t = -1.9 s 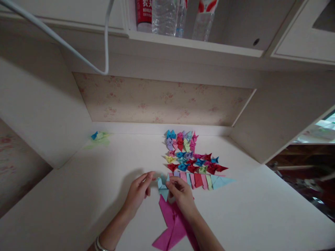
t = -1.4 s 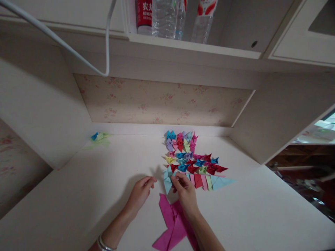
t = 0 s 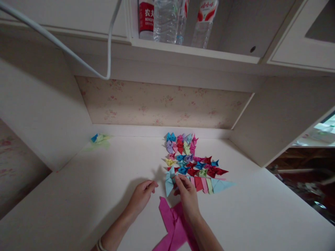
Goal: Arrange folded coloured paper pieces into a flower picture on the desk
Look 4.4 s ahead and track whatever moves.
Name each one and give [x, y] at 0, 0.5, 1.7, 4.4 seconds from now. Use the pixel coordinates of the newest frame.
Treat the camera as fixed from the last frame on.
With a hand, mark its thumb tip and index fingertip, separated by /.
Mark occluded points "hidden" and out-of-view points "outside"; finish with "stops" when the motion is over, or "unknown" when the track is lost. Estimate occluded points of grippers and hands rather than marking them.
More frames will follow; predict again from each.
small light blue origami piece: [170, 182] [198, 154] [199, 150] [199, 150]
small light green origami piece: [100, 138] [100, 138] [100, 138] [121, 159]
left hand: [156, 182]/[158, 188] [157, 182]/[158, 191] [155, 179]/[154, 191] [123, 163]/[120, 161]
right hand: [177, 177]/[174, 179] [203, 153]/[202, 154] [209, 149]/[203, 145] [182, 191]/[180, 192]

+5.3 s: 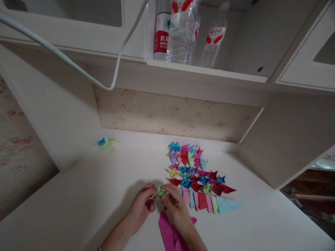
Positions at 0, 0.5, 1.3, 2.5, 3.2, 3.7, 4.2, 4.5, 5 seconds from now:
small light green origami piece: [160, 192] [167, 193] [166, 191] [165, 190] [164, 191] [165, 190] [172, 193] [228, 194] [242, 182]
left hand: [157, 192]/[155, 189] [159, 191]/[159, 190] [159, 190]/[158, 188] [156, 187]/[156, 184] [157, 188]/[156, 185] [157, 188]/[157, 183] [161, 192]/[159, 190] [211, 190]/[213, 191] [234, 177]/[234, 181]
right hand: [164, 197]/[161, 189] [171, 191]/[166, 192] [171, 190]/[167, 194] [171, 190]/[167, 195] [170, 191]/[167, 194] [172, 189]/[169, 194] [197, 207]/[190, 205] [235, 242]/[226, 238] [226, 234]/[217, 234]

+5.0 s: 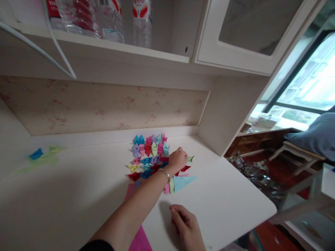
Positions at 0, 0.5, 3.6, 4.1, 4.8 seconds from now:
small light green origami piece: [54, 150] [54, 150] [54, 150] [46, 163] [64, 172]
left hand: [185, 156]/[187, 159] [185, 156]/[184, 158] [93, 206]/[91, 211] unknown
right hand: [172, 209]/[167, 212] [171, 207]/[167, 212] [61, 184]/[61, 179] [47, 169]/[53, 164] [78, 174]/[76, 172]

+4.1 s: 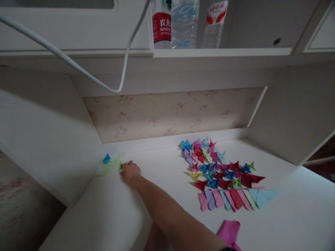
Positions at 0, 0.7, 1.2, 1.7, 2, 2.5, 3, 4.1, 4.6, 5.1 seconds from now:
small light green origami piece: [122, 167] [155, 178] [185, 206] [188, 204] [186, 204] [187, 205] [189, 206] [186, 199] [223, 193] [279, 187]
right hand: [121, 173]/[123, 168] [161, 180]/[158, 178] [193, 204]/[189, 210] [192, 201]/[188, 197] [193, 200]/[190, 202] [194, 199]/[191, 203] [195, 199]/[191, 194] [196, 196]/[196, 198] [234, 191]/[230, 189] [289, 188]/[285, 186]

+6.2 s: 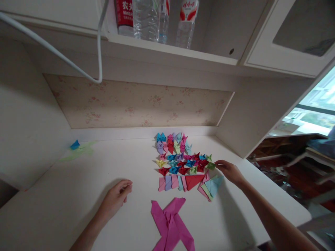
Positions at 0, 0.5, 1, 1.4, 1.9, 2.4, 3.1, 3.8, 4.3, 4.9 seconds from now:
stack of blue, green and pink paper triangles: [210, 187] [210, 187] [211, 193] [213, 196] [207, 188] [200, 179] [202, 180] stops
left hand: [132, 186]/[132, 184] [133, 187]/[133, 185] [133, 187]/[133, 186] [133, 187]/[133, 187] [132, 187]/[133, 187] [132, 187]/[134, 187] [133, 187]/[134, 187] [132, 189]/[134, 189] [105, 164]/[107, 165] [95, 153]/[91, 155]
right hand: [217, 165]/[214, 164] [225, 188]/[208, 180] [221, 195]/[201, 186] [222, 195]/[208, 191] [212, 188]/[206, 186] [207, 181]/[196, 172] [212, 187]/[206, 175] [215, 183]/[210, 172] [164, 197]/[160, 201] [165, 192]/[163, 193]

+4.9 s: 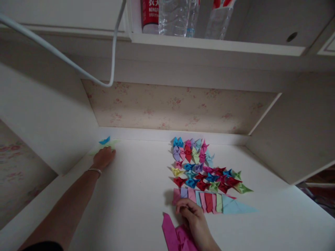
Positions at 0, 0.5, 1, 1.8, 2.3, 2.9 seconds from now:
large light green paper pinwheel: [106, 146] [118, 159] [127, 168] [157, 201] [155, 202] [189, 250]
right hand: [180, 209]/[178, 210] [183, 212]/[181, 212] [196, 209]/[196, 209] [167, 188]/[162, 191] [165, 192]/[166, 198] [238, 218]/[229, 221]

